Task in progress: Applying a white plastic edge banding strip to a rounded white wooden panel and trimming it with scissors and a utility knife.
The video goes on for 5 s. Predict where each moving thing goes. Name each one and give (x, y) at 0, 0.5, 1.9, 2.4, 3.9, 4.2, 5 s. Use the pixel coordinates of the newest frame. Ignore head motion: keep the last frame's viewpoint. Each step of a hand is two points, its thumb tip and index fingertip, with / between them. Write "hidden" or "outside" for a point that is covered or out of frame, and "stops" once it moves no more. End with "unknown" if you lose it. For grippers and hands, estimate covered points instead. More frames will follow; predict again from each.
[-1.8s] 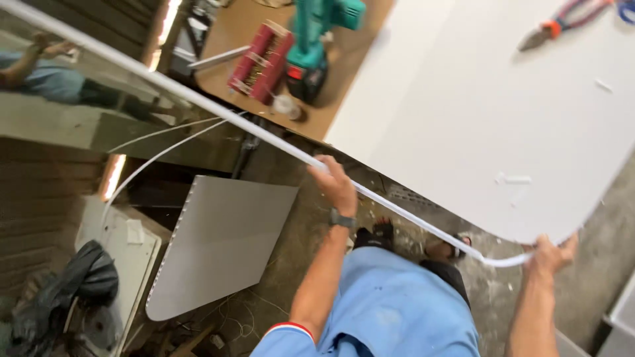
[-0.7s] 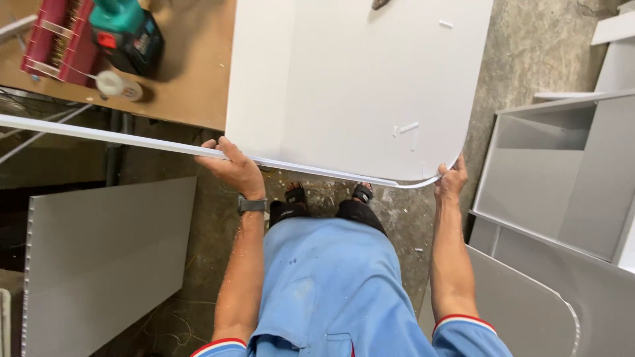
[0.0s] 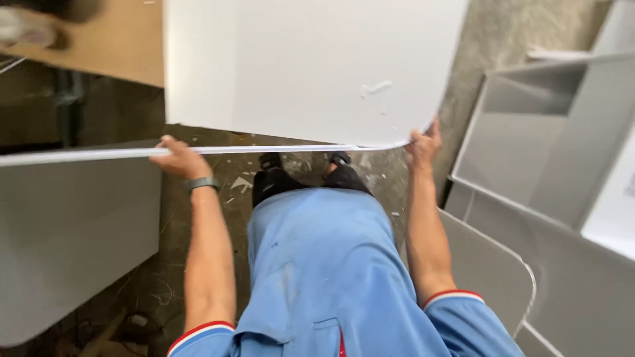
long white plastic edge banding strip: (208, 151) (230, 146) (229, 148) (232, 149) (212, 142) (211, 143) (240, 144)
left hand: (164, 137)/(165, 144) (162, 135)/(161, 141) (174, 141)/(161, 136) (171, 135)/(175, 138) (164, 123)/(179, 120) (174, 135)/(184, 141) (329, 145)/(318, 149)
right hand: (411, 130)/(431, 110) (414, 128)/(434, 112) (379, 149)/(396, 143) (337, 148)/(338, 144) (327, 130)/(359, 142) (327, 131)/(357, 148) (325, 133)/(337, 142)

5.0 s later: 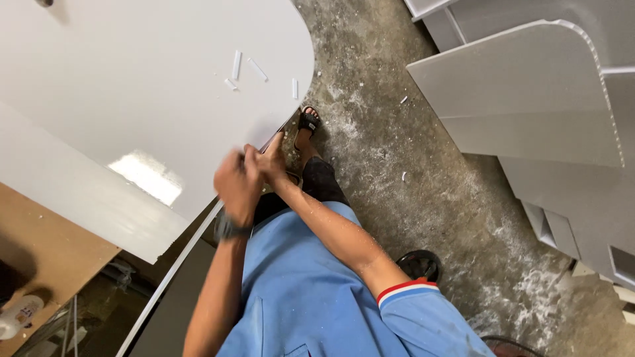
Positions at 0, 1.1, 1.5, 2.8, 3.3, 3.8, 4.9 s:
long white plastic edge banding strip: (203, 227) (213, 197) (202, 229) (275, 215) (270, 196) (270, 190) (266, 214)
large white panel with a rounded corner: (134, 89) (161, 103) (150, 37) (129, 47) (145, 72) (205, 74) (205, 74)
left hand: (255, 157)/(252, 168) (205, 217)/(213, 197) (215, 210)/(224, 209) (274, 212)/(276, 213) (265, 211)/(261, 210) (261, 221)/(260, 214) (271, 202)/(269, 195)
right hand: (248, 146)/(269, 135) (288, 29)/outside (295, 2)/outside outside outside outside (326, 56)/(322, 54)

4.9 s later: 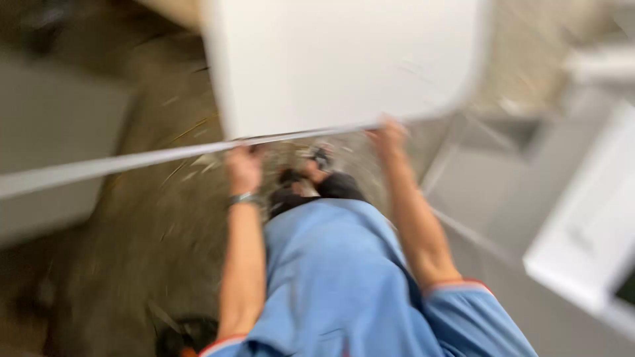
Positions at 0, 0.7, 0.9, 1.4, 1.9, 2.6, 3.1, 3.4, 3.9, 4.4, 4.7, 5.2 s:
long white plastic edge banding strip: (228, 146) (272, 129) (276, 129) (251, 138) (229, 136) (230, 138) (228, 142) (229, 140) (221, 140) (215, 141) (226, 140) (229, 139)
left hand: (245, 142)/(249, 137) (239, 132)/(245, 134) (229, 136)/(235, 134) (204, 154)/(210, 146) (228, 146)/(203, 111) (220, 145)/(205, 114) (220, 146)/(209, 137) (218, 147)/(207, 146) (218, 145)/(208, 145) (221, 140)/(212, 135) (263, 150)/(261, 149) (288, 124)/(290, 125)
right hand: (379, 124)/(377, 122) (431, 75)/(430, 69) (431, 70)/(436, 58) (375, 102)/(365, 101) (344, 105)/(352, 103) (351, 105)/(366, 102) (333, 110)/(330, 112) (286, 123)/(285, 124) (284, 124)/(280, 123) (294, 122)/(292, 123) (291, 122)/(287, 123) (329, 121)/(322, 120)

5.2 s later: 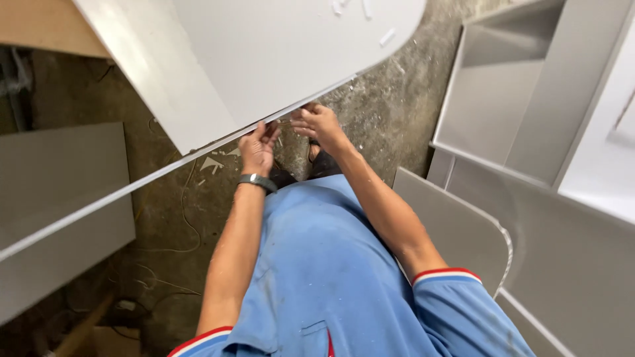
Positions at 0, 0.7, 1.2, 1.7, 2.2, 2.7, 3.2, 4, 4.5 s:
long white plastic edge banding strip: (198, 154) (199, 152) (203, 149) (241, 137) (270, 121) (266, 123) (226, 146) (229, 149) (220, 153)
left hand: (260, 121)/(263, 121) (273, 115)/(277, 114) (272, 117)/(271, 113) (266, 123)/(267, 119) (264, 119)/(264, 113) (262, 128)/(261, 124) (267, 123)/(265, 120) (265, 125)/(269, 122) (263, 127)/(268, 123)
right hand: (301, 111)/(296, 109) (291, 112)/(282, 107) (294, 115)/(280, 110) (318, 43)/(311, 45) outside (407, 32)/(399, 33) (409, 29)/(400, 27) (410, 28)/(404, 23) (349, 83)/(338, 64)

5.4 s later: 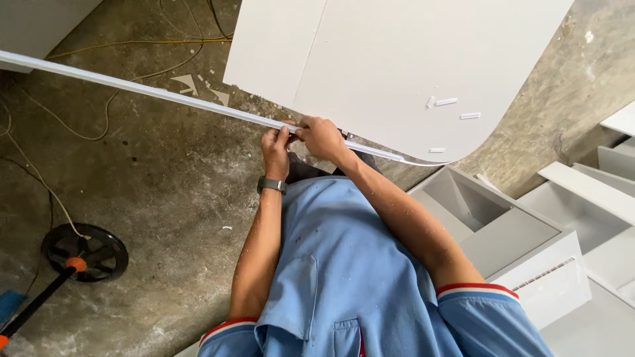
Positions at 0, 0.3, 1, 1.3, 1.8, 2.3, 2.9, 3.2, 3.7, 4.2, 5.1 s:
long white plastic edge banding strip: (228, 111) (231, 107) (240, 107) (251, 105) (244, 106) (246, 104) (248, 100) (250, 99) (247, 93) (244, 99) (242, 110)
left hand: (285, 126)/(293, 123) (284, 122)/(292, 120) (302, 122)/(303, 121) (299, 115)/(300, 117) (298, 117)/(302, 118) (299, 116)/(303, 118) (302, 116)/(304, 119) (303, 116)/(305, 120) (297, 113)/(304, 115) (293, 113)/(295, 116) (292, 123)/(293, 122)
right hand: (298, 131)/(303, 129) (307, 131)/(311, 124) (316, 136)/(321, 127) (316, 134)/(319, 121) (309, 131)/(312, 123) (312, 132)/(316, 125) (309, 130)/(312, 123) (310, 129)/(314, 123) (315, 129)/(315, 121) (300, 127)/(306, 118) (303, 130)/(307, 129)

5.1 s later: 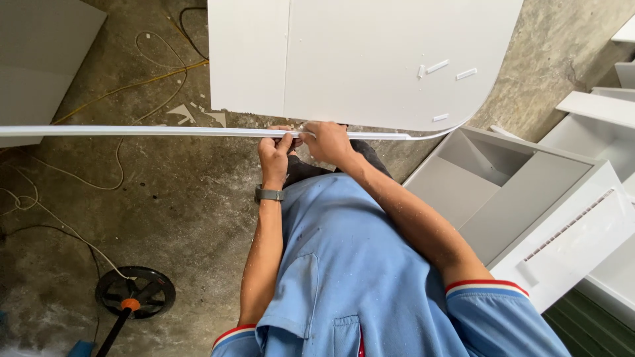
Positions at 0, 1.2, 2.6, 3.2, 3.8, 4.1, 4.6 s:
long white plastic edge banding strip: (238, 132) (241, 144) (242, 141) (240, 142) (238, 141) (239, 140) (256, 139)

